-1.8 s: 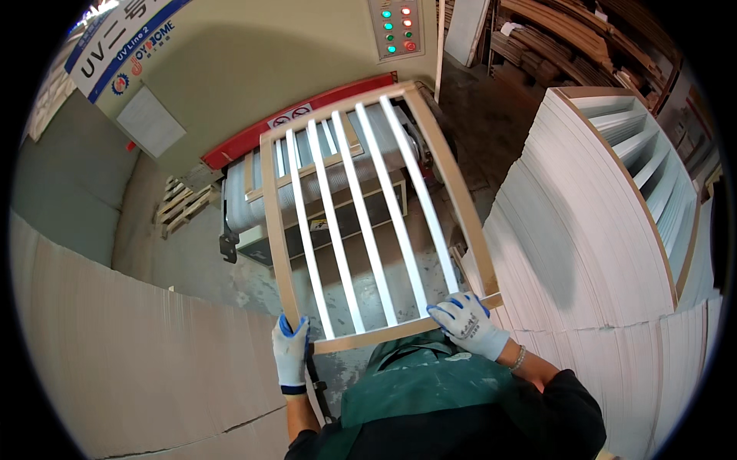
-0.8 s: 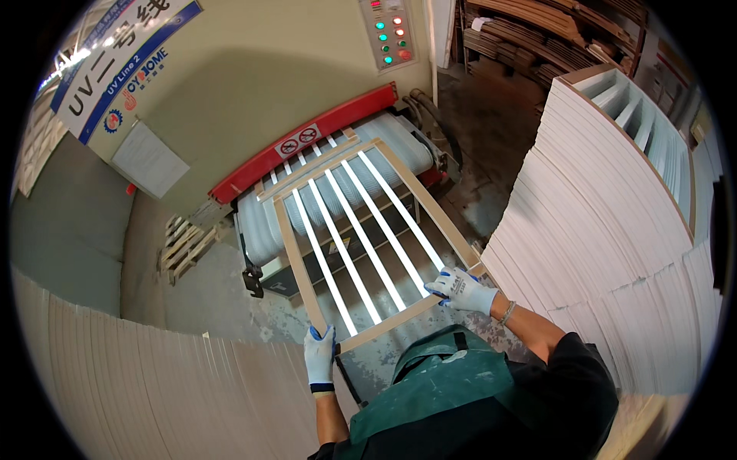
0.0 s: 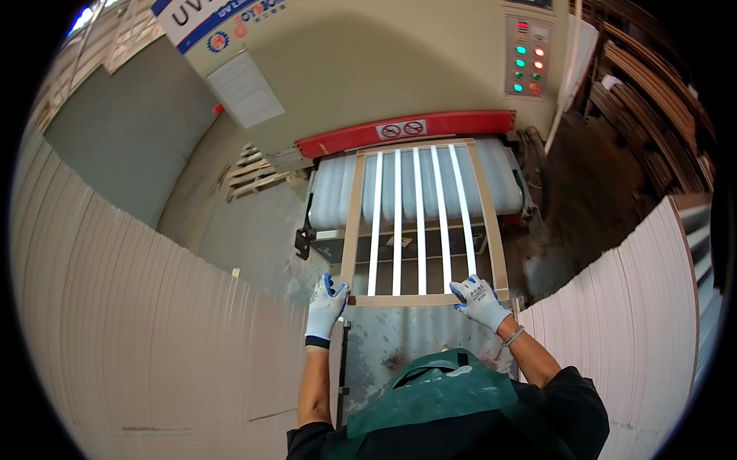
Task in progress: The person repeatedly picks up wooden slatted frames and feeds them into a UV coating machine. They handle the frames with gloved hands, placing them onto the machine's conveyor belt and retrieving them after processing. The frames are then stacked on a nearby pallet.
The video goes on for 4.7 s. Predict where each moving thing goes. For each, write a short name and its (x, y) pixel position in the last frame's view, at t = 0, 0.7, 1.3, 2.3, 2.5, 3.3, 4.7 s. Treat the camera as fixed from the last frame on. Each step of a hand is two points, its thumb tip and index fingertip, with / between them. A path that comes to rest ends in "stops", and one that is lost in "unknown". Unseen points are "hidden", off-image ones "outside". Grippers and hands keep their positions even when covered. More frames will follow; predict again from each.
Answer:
wooden slatted frame: (421, 214) (415, 204) (413, 186) (375, 215) (375, 215) (375, 215) hidden
wooden slatted frame: hidden hidden hidden hidden (73, 307) (395, 282) (412, 220)
left hand: (346, 288)/(329, 277) (300, 320)/(286, 312) unknown
right hand: (458, 308)/(453, 286) (457, 288)/(452, 271) (465, 256)/(460, 237) (61, 179)/(71, 230) (164, 280)/(168, 262) (472, 335)/(477, 326) (489, 277)/(501, 252)

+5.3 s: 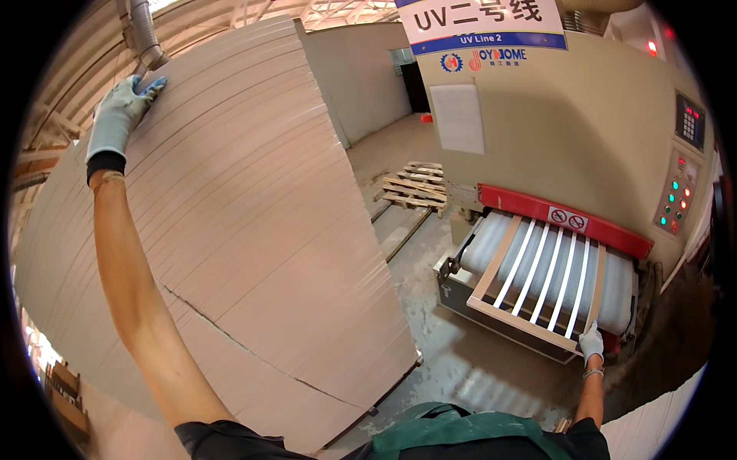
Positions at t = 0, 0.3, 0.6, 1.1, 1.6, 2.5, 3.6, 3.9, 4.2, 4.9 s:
wooden slatted frame: hidden (204, 15) (221, 81) (370, 195) (526, 312) (541, 322) (545, 293) (548, 283) (552, 280) (564, 248)
wooden slatted frame: hidden hidden hidden hidden hidden hidden hidden hidden (180, 58) (241, 193)
left hand: (156, 83)/(135, 75) (110, 67)/(113, 33) (124, 229)/(104, 179) (288, 339)/(297, 319) (411, 378)/(420, 343) (443, 380)/(452, 346) (217, 141)/(192, 110) (131, 115)/(101, 105) (107, 123)/(92, 102) (195, 345)/(176, 317)
right hand: (583, 336)/(597, 318) (568, 283)/(581, 262) (489, 177)/(459, 181) (471, 287)/(479, 274) (552, 402)/(567, 392) (564, 400)/(587, 387) (586, 353)/(600, 336) (590, 338)/(601, 323) (588, 313)/(600, 294) (394, 202)/(381, 200)

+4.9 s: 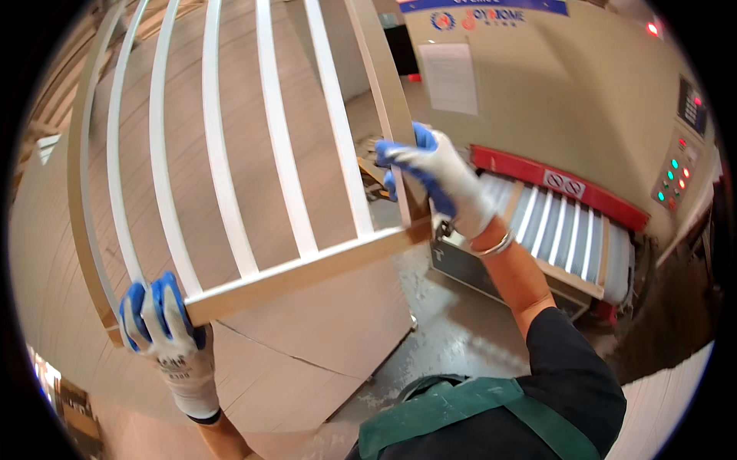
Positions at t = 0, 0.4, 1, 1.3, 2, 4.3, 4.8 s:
wooden slatted frame: (236, 132) (420, 183) (512, 303) (514, 304) (527, 281) (550, 217) (550, 217)
wooden slatted frame: hidden hidden hidden hidden hidden (205, 183) (476, 285)
left hand: (189, 307)/(167, 276) (325, 312)/(331, 289) (419, 365)/(437, 338) (424, 365)/(442, 338) (456, 341)/(468, 314) (214, 337)/(206, 309) (336, 362)/(340, 334)
right hand: (400, 140)/(385, 141) (511, 278)/(520, 262) (541, 382)/(551, 376) (543, 379)/(554, 373) (560, 366)/(585, 348) (399, 184)/(390, 178) (519, 356)/(529, 349)

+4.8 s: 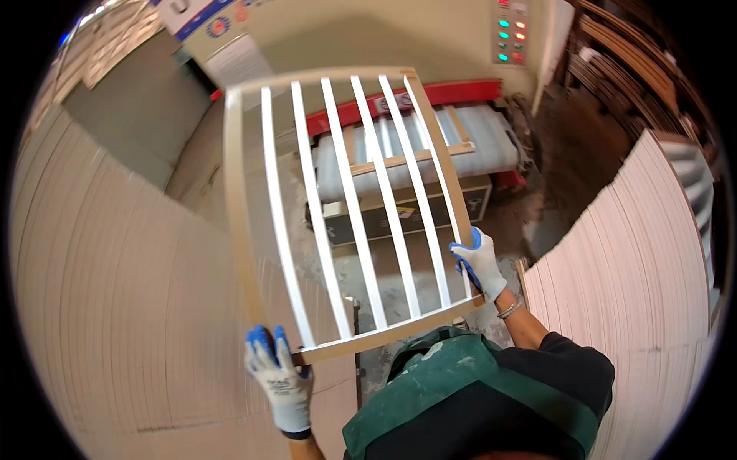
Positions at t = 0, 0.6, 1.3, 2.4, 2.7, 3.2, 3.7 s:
wooden slatted frame: (351, 201) (437, 214) (438, 179) (421, 159) (418, 158) (394, 142) (394, 142)
left hand: (296, 364)/(275, 333) (385, 328)/(370, 298) (387, 286)/(369, 257) (284, 231)/(259, 200) unknown
right hand: (450, 248)/(455, 237) (509, 259)/(514, 253) (505, 238)/(518, 213) (493, 191)/(501, 172) (491, 182)/(498, 164) (387, 181)/(384, 159) (219, 50)/(177, 94)

